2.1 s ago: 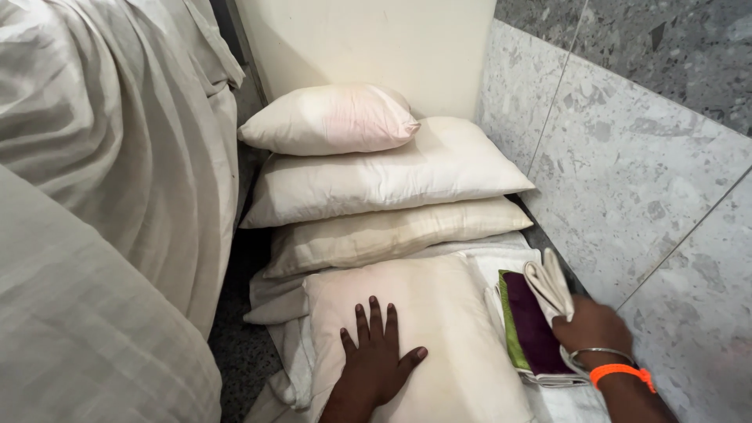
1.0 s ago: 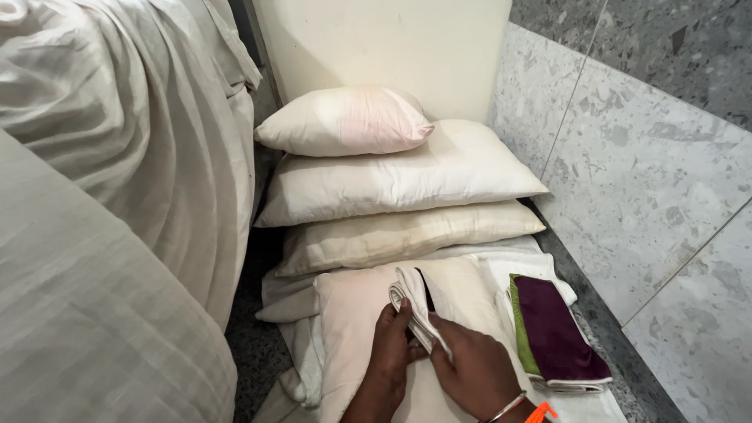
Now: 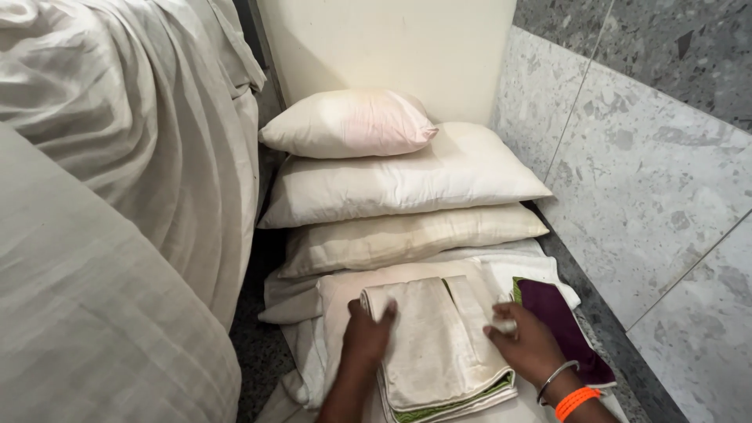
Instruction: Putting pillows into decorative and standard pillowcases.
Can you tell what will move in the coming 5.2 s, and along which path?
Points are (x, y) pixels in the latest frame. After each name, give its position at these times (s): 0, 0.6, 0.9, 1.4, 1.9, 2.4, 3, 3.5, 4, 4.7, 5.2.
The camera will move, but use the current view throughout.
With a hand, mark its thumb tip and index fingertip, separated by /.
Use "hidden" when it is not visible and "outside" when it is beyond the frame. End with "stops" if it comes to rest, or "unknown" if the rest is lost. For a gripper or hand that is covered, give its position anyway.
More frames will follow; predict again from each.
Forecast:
purple and green cushion cover with cream back: (437, 347) (416, 340) (427, 340) (425, 342) (423, 347) (420, 347) (415, 326) (459, 286) (439, 276) (435, 319) (429, 342)
left hand: (387, 307)/(371, 305) (378, 311)/(355, 295) (412, 327)/(362, 285) (408, 413)/(411, 339) (385, 415)/(399, 372) (387, 362)/(385, 361) (375, 305)/(353, 284) (394, 344)/(390, 339) (333, 279)/(316, 281) (326, 294)/(323, 292) (328, 314)/(307, 307)
right hand: (484, 328)/(491, 311) (430, 370)/(432, 325) (459, 398)/(445, 325) (500, 414)/(455, 349) (493, 397)/(468, 374) (457, 385)/(439, 325) (423, 256)/(410, 244) (472, 156)/(465, 143) (564, 220)/(557, 217) (555, 310)/(549, 308) (537, 335)/(551, 328)

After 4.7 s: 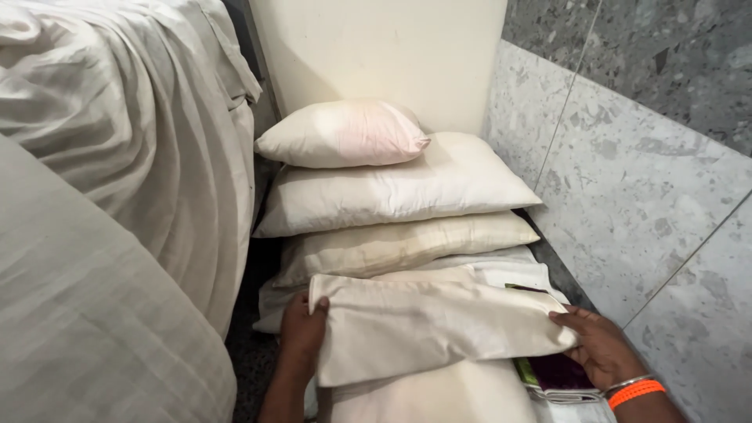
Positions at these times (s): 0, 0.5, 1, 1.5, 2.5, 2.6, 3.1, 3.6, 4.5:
purple and green cushion cover with cream back: (437, 327) (431, 349) (422, 348) (426, 349) (424, 329) (424, 330) (427, 331) (435, 335) (421, 355)
left hand: (328, 303)/(325, 301) (330, 323)/(309, 317) (374, 326)/(345, 309) (352, 323)/(320, 321) (328, 299)/(315, 294) (338, 307)/(316, 300) (317, 294)/(321, 290) (315, 294)/(335, 321) (340, 326)/(314, 317)
right hand: (555, 316)/(549, 314) (538, 341)/(552, 333) (464, 346)/(465, 315) (485, 327)/(500, 314) (502, 294)/(508, 289) (497, 301)/(502, 294) (514, 284)/(511, 282) (549, 293)/(534, 287) (497, 333)/(500, 315)

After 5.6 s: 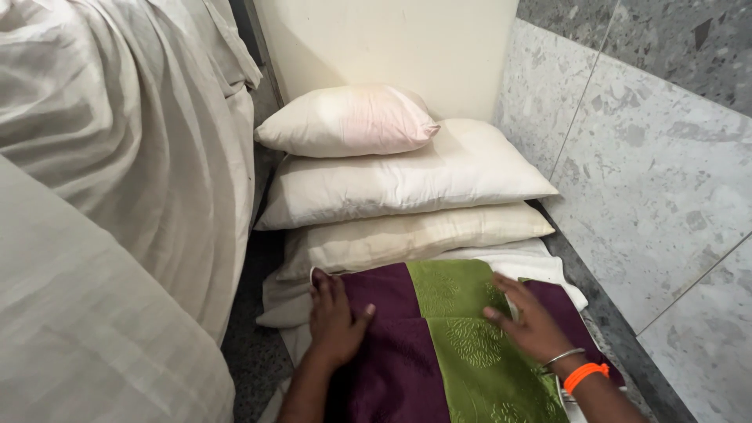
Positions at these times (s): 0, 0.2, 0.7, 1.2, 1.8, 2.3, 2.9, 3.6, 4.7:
purple and green cushion cover with cream back: (425, 343) (423, 345) (423, 349) (424, 349) (428, 347) (426, 347) (430, 348) (429, 346) (402, 393)
left hand: (373, 307)/(335, 277) (386, 324)/(337, 289) (377, 363)/(319, 311) (372, 373)/(318, 314) (411, 332)/(372, 304) (379, 326)/(339, 315) (360, 325)/(335, 331) (347, 325)/(320, 345) (358, 284)/(355, 269)
right hand: (486, 314)/(493, 279) (465, 363)/(463, 303) outside/(476, 324) outside/(459, 414) (450, 375)/(445, 328) (490, 341)/(500, 316) (504, 336)/(526, 317) (506, 336)/(525, 331) (511, 349)/(518, 312)

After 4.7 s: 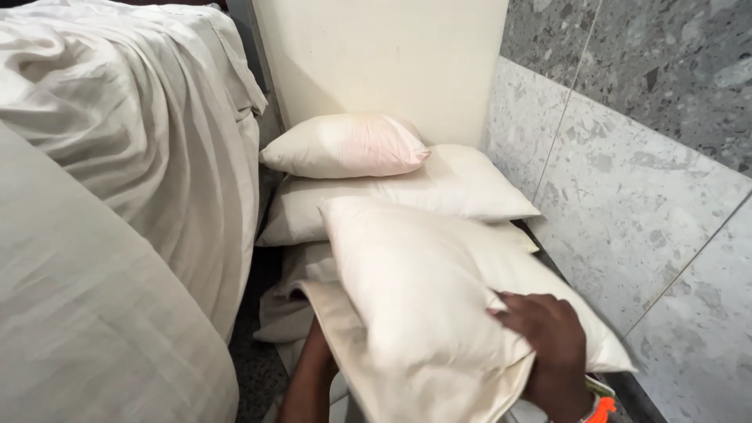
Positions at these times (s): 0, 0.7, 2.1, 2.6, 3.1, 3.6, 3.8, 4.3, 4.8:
purple and green cushion cover with cream back: (394, 390) (308, 314) (336, 327) (336, 333) (341, 360) (396, 352) (402, 333) (422, 299) (450, 283)
square white cushion: (452, 294) (415, 333) (455, 336) stops
left hand: (354, 291)/(352, 278) (351, 321)/(318, 325) (357, 351)/(322, 340) (342, 350)/(334, 334) (332, 311)/(335, 294) (329, 258)/(320, 223) (342, 251)/(334, 217) (382, 254)/(367, 214) (377, 292)/(391, 309)
right hand: (491, 347)/(497, 312) (451, 358)/(463, 340) (484, 338)/(492, 314) unknown

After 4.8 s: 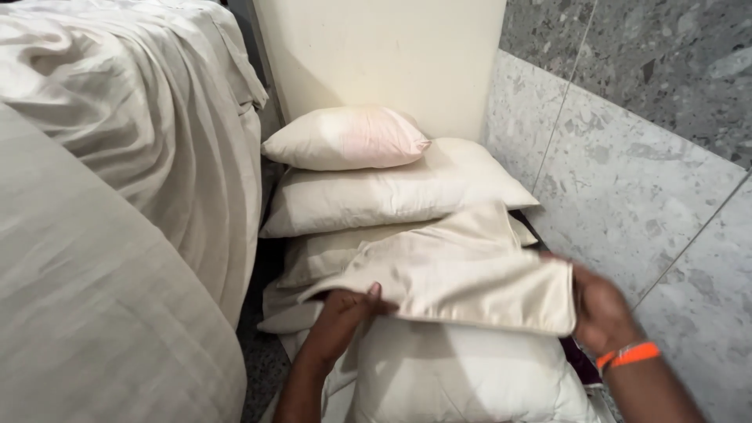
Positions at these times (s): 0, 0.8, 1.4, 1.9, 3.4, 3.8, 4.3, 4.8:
purple and green cushion cover with cream back: (452, 280) (450, 321) (425, 319) (433, 321) (417, 332) (418, 330) (415, 320) (414, 322)
left hand: (379, 288)/(393, 306) (391, 329)/(350, 326) (366, 346)/(328, 330) (345, 312)/(325, 328) (344, 340)/(318, 332) (340, 311)/(315, 308) (325, 294)/(324, 271) (342, 310)/(315, 306)
right hand: (570, 261)/(544, 256) (522, 321)/(532, 312) (493, 335)/(498, 311) (537, 318)/(528, 319) (500, 330)/(515, 308) (503, 330)/(508, 314) (489, 300)/(490, 280) (499, 336)/(487, 321)

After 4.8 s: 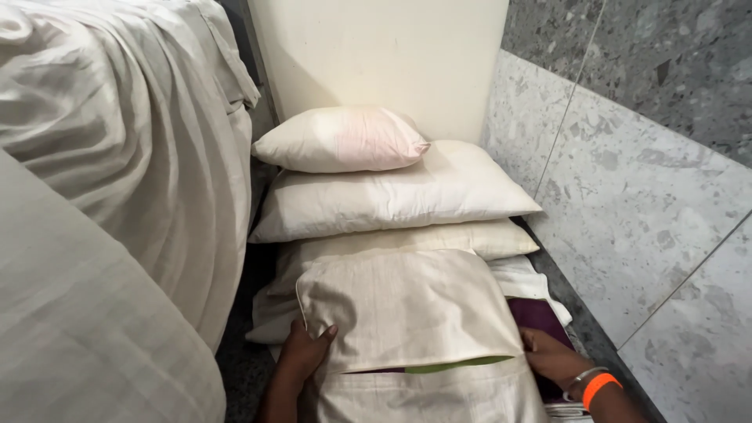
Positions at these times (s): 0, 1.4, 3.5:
purple and green cushion cover with cream back: (414, 338) (399, 360) hidden
square white cushion: hidden (551, 256) (400, 356)
left hand: (336, 326)/(308, 321) (340, 338)/(306, 340) (325, 327)/(315, 338)
right hand: (504, 355)/(491, 337) (597, 285)/(623, 244) (486, 359)/(481, 349)

